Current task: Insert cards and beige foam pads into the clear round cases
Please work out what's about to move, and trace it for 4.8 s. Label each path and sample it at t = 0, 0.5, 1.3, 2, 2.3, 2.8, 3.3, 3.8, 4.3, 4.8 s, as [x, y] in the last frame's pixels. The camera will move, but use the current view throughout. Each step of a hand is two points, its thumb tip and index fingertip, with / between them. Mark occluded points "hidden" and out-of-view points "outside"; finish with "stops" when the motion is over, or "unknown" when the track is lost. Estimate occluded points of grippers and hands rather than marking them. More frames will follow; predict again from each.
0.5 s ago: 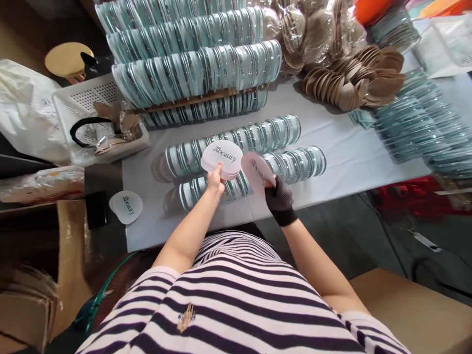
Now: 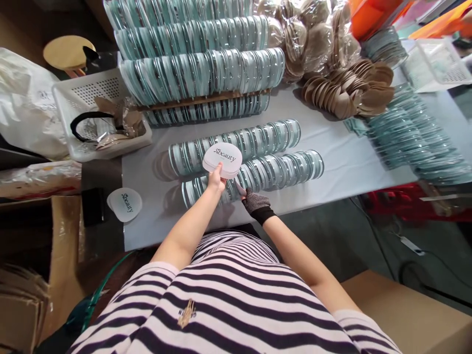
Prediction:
stack of white printed cards: [222, 159] [224, 160] [217, 169] [209, 164] [210, 165] [210, 165] [211, 165] [207, 171] [196, 165] [191, 163]
white printed card: hidden hidden [230, 167] [229, 192] [231, 193] [228, 189] hidden hidden hidden hidden
white printed card: hidden hidden hidden hidden hidden hidden hidden [221, 167] [231, 212] [216, 204]
left hand: [222, 163]/[219, 159] [222, 163]/[220, 160] [226, 172]/[223, 168] [209, 167]/[205, 163] [208, 167]/[206, 164] [209, 167]/[206, 163] [210, 167]/[207, 163] [215, 172]/[211, 167] [195, 167]/[191, 163] [190, 165]/[186, 162]
right hand: [244, 197]/[247, 194] [243, 194]/[242, 195] [239, 171]/[240, 163] [234, 202]/[237, 199] [234, 195]/[238, 196] [232, 193]/[232, 194] [226, 195]/[223, 199] [230, 171]/[233, 157] [240, 214]/[239, 206] [221, 213]/[220, 204]

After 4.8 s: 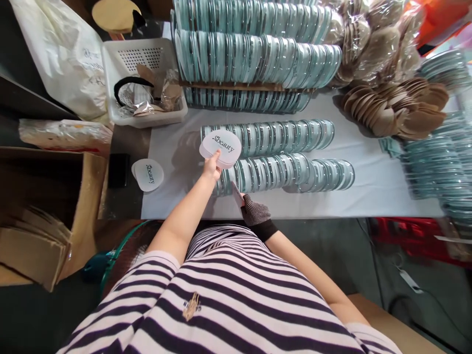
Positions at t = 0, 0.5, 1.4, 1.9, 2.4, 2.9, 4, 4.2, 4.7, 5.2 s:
stack of white printed cards: [221, 148] [222, 152] [223, 154] [224, 171] [214, 159] [216, 160] [213, 162] [215, 163] [209, 163] [174, 187]
white printed card: hidden hidden hidden [237, 171] [234, 209] [230, 192] hidden hidden hidden hidden
left hand: [219, 150]/[216, 145] [220, 154]/[217, 150] [223, 156]/[218, 153] [233, 177]/[227, 172] [212, 159]/[207, 156] [214, 161]/[212, 158] [211, 163]/[209, 161] [213, 164]/[211, 161] [204, 167]/[204, 165] [176, 191]/[158, 184]
right hand: [242, 203]/[241, 194] [241, 190]/[241, 190] [239, 187]/[240, 190] [245, 178]/[243, 174] [240, 219]/[238, 205] [232, 197]/[234, 196] [227, 207]/[228, 202] [220, 205]/[224, 205] [226, 192]/[221, 198] [222, 193]/[227, 197]

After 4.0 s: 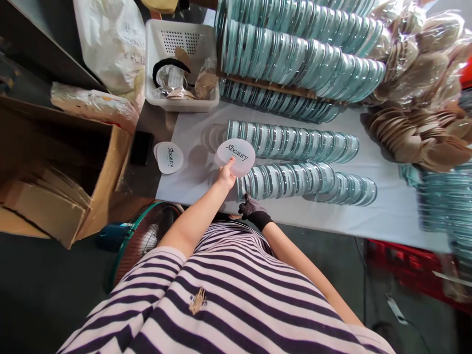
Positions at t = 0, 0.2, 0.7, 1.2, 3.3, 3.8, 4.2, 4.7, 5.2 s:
stack of white printed cards: [235, 156] [237, 158] [231, 157] [189, 174] [192, 176] stops
row of clear round cases: [305, 180] [305, 180] [305, 180] [303, 181] [321, 126] [298, 201] [302, 194] stops
left hand: [234, 157]/[231, 155] [236, 159]/[233, 155] [226, 159]/[226, 158] [192, 178]/[175, 169] [212, 107]/[209, 111] [225, 191]/[220, 192] [224, 176]/[219, 172] [233, 171]/[231, 165] [233, 170]/[232, 165]
right hand: [240, 203]/[240, 198] [234, 199]/[237, 200] [242, 188]/[237, 193] [239, 188]/[242, 192] unknown

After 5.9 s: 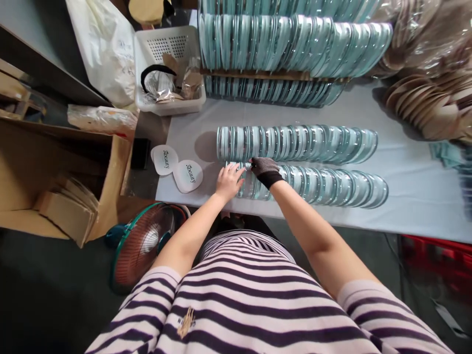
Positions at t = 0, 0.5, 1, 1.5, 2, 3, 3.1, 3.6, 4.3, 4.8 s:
left hand: [242, 178]/[244, 168] [243, 180]/[246, 170] [243, 179]/[246, 170] [243, 179]/[246, 169] [258, 186]/[261, 172] [259, 187]/[259, 172] [263, 188]/[263, 171] unknown
right hand: [251, 167]/[249, 163] [248, 168]/[242, 164] [247, 168]/[242, 161] [246, 198]/[243, 197] [267, 169]/[265, 164] [260, 204]/[258, 202] [271, 191]/[269, 189] [275, 168]/[273, 168] [287, 199]/[283, 195] [289, 169]/[286, 167]

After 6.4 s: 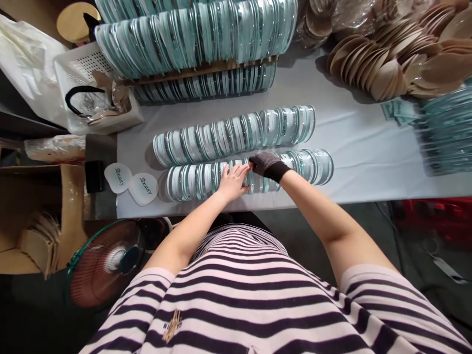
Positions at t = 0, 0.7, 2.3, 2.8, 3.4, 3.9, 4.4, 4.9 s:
left hand: [249, 186]/[250, 168] [249, 186]/[251, 168] [265, 185]/[265, 164] [270, 186]/[276, 172] [280, 182]/[282, 164] [279, 184]/[282, 163] [298, 180]/[297, 161] [298, 181]/[298, 162]
right hand: [253, 168]/[252, 169] [260, 193]/[258, 191] [276, 186]/[272, 183] unknown

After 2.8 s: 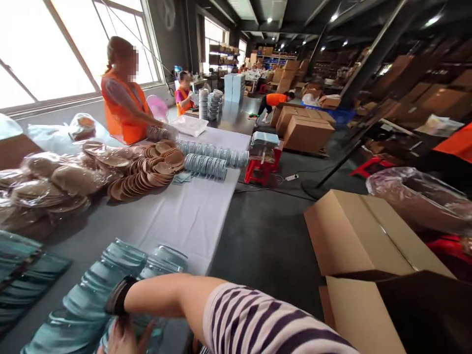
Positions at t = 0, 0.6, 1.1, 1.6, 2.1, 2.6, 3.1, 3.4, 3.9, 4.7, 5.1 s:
left hand: [148, 332]/[146, 304] [145, 320]/[131, 302] [147, 322]/[130, 302] [159, 289]/[144, 278] [161, 290]/[145, 277] [162, 290]/[145, 276] [169, 269]/[156, 257] [171, 269]/[155, 256] stops

